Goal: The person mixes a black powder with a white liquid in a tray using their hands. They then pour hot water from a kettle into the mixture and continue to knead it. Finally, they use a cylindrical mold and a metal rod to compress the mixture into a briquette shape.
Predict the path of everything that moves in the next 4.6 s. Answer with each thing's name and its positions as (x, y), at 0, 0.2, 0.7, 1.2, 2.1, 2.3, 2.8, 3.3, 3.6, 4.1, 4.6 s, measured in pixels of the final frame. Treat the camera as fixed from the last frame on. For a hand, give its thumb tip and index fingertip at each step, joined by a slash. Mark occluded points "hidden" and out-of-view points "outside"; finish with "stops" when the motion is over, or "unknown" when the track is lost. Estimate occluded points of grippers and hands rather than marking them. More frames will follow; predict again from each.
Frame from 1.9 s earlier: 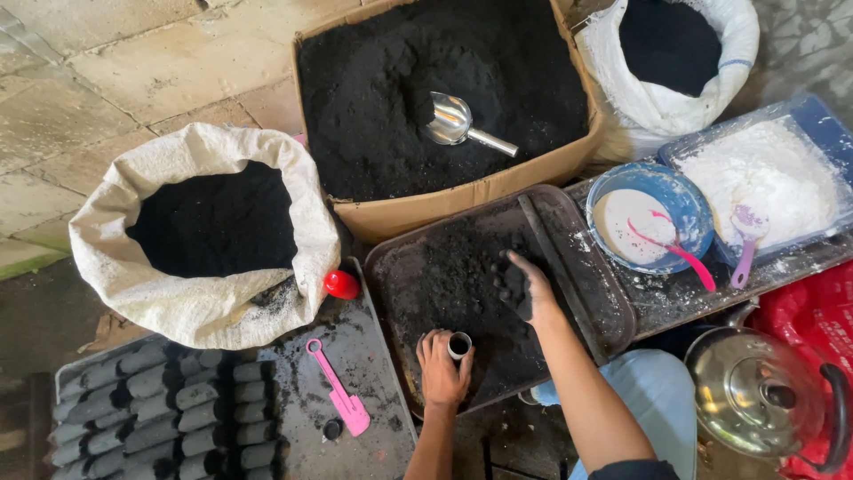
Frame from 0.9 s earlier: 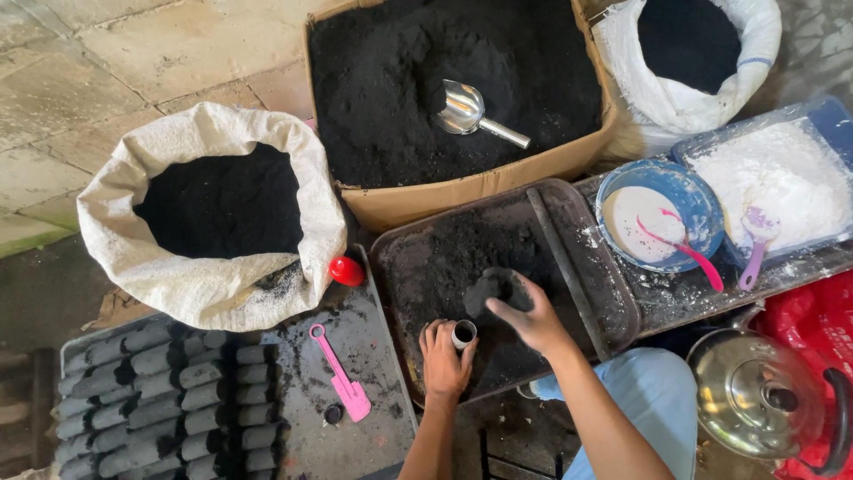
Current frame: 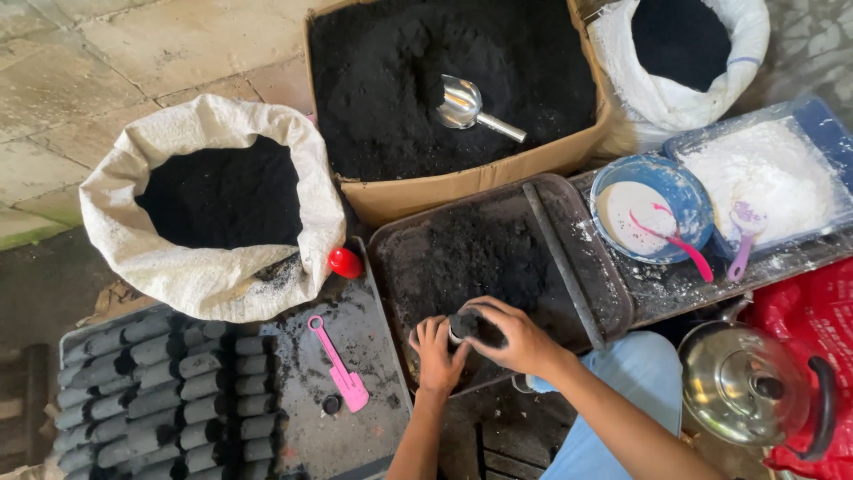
cylindrical metal mold: (458, 329) (466, 340) (472, 320) stops
left hand: (469, 338)/(456, 324) (483, 354)/(466, 343) (487, 333)/(468, 324) (487, 332)/(471, 314) (484, 334)/(470, 318) (495, 324)/(476, 310) (489, 324)/(474, 316) (488, 322)/(472, 318) (487, 327)/(471, 316) stops
right hand: (465, 338)/(460, 314) (474, 347)/(466, 322) (482, 331)/(475, 309) (491, 327)/(478, 317) (477, 323)/(475, 312) (478, 318)/(478, 307) (494, 345)/(483, 300) (487, 289)/(491, 282) (489, 314)/(478, 312) (491, 288)/(490, 274) (459, 271)/(455, 262)

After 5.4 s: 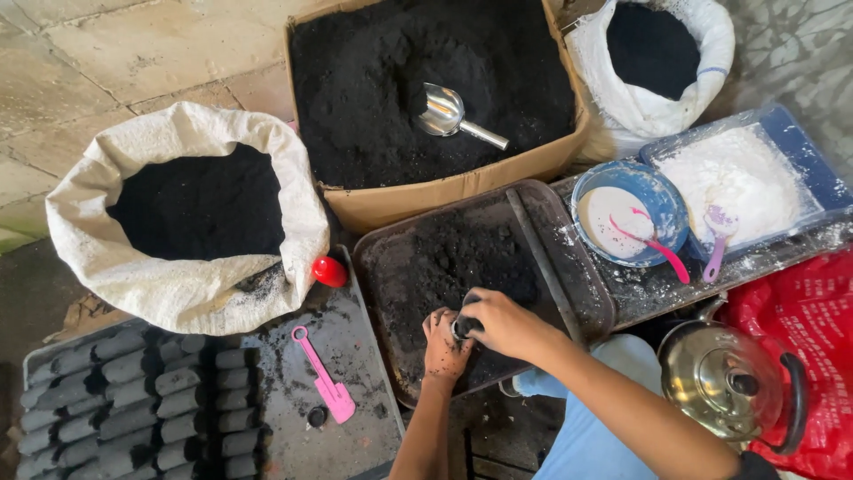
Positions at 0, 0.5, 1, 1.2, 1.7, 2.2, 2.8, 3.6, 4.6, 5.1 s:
metal rod: (546, 267) (546, 267) (546, 267) (546, 267) (546, 267) (546, 267) (546, 267) (546, 267) (551, 273) (599, 235)
right hand: (472, 335)/(468, 323) (463, 308)/(457, 266) (464, 282)/(468, 272) (475, 305)/(471, 294) (475, 325)/(472, 324) (471, 323)/(467, 325) (468, 348)/(471, 328) (465, 352)/(468, 327) (539, 300)/(542, 264) (634, 193)/(620, 227)

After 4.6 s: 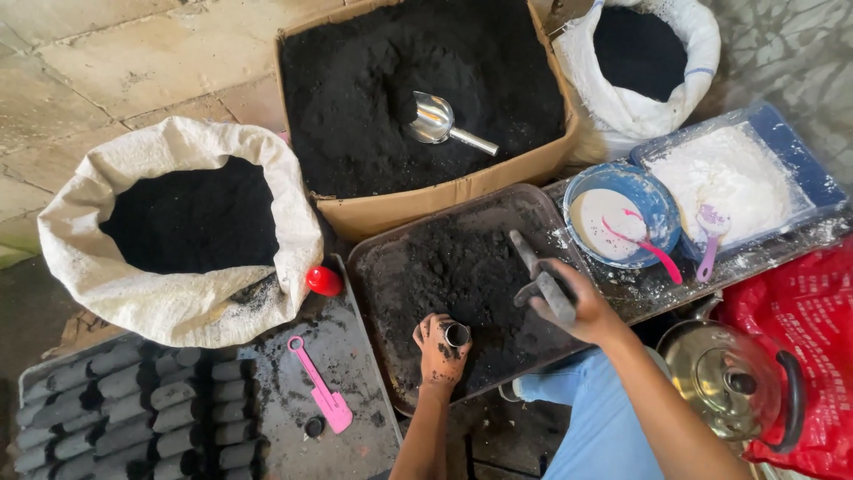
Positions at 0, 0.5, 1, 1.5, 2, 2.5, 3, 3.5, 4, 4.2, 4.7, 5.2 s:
metal rod: (541, 276) (587, 237) (520, 319) (503, 308) (483, 311) (448, 314) (454, 320) (456, 318) (471, 315) (480, 313) (442, 316) (443, 339)
left hand: (467, 334)/(455, 331) (471, 338)/(455, 327) (468, 337)/(455, 327) (469, 338)/(454, 327) (469, 338)/(454, 328) (469, 332)/(453, 325) (469, 345)/(454, 330) (472, 339)/(455, 327) (472, 335)/(456, 328) (475, 330)/(457, 322) (466, 335)/(453, 328) (464, 317)/(447, 305)
right hand: (531, 304)/(533, 267) (620, 195)/(607, 230) (524, 284)/(536, 324) (498, 269)/(520, 316) (464, 277)/(485, 320) (423, 299)/(453, 320) (430, 296)/(450, 336) (429, 289)/(456, 336) (449, 305)/(470, 330) (458, 302)/(485, 319) (408, 299)/(443, 338) (408, 331)/(437, 356)

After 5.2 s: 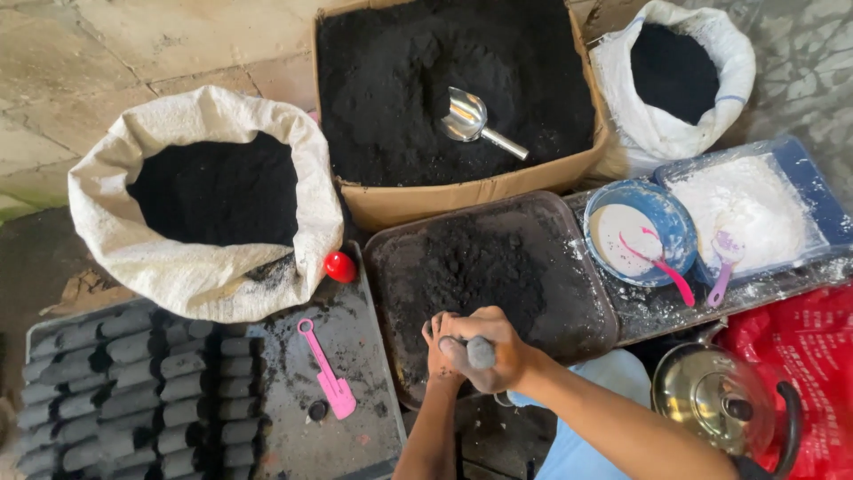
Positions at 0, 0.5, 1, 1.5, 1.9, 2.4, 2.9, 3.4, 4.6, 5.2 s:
metal rod: (472, 345) (489, 342) (486, 372) (504, 400) (499, 363) (508, 337) (487, 337) (498, 340) (503, 346) (497, 351)
left hand: (476, 324)/(459, 311) (475, 353)/(460, 329) (481, 331)/(470, 330) (477, 323)/(478, 345) (484, 331)/(473, 341) (481, 334)/(474, 334) (476, 328)/(472, 331) (479, 331)/(475, 337) stops
right hand: (440, 334)/(465, 362) (463, 330)/(479, 353) (457, 352)/(485, 382) (470, 390)/(505, 414) (476, 362)/(473, 368) (483, 318)/(508, 356) (462, 319)/(486, 351) (470, 321)/(486, 358) (485, 326)/(494, 358) (477, 327)/(490, 364)

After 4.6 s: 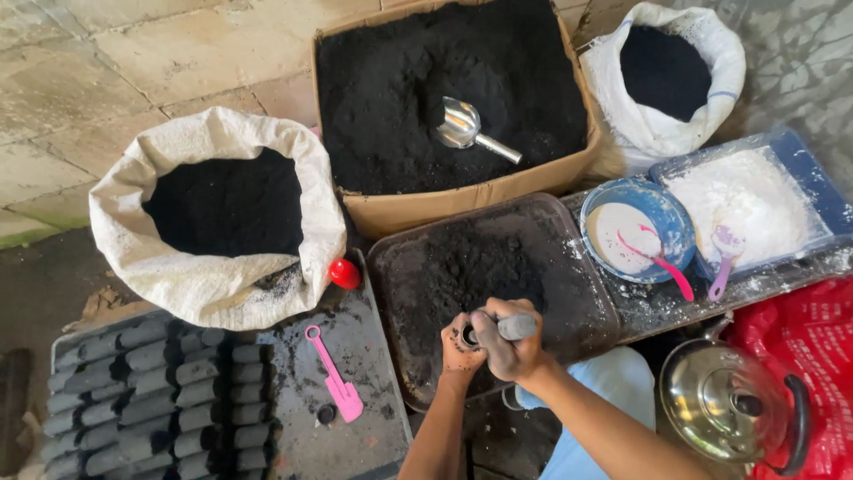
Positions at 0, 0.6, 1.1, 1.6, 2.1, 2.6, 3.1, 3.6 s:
metal rod: (497, 331) (490, 334) (490, 330) (511, 336) (521, 335) (476, 323) (510, 344) (492, 330)
left hand: (485, 329)/(476, 333) (482, 327)/(475, 327) (482, 341)/(473, 348) (492, 342)/(482, 333) (482, 325)/(479, 331) (479, 331)/(476, 336) (479, 322)/(475, 335) (473, 339)/(462, 322)
right hand: (479, 311)/(490, 343) (470, 311)/(484, 347) (470, 308)/(489, 342) (493, 319)/(501, 346) (500, 312)/(521, 351) (449, 315)/(474, 338) (485, 323)/(504, 362) (467, 312)/(498, 336)

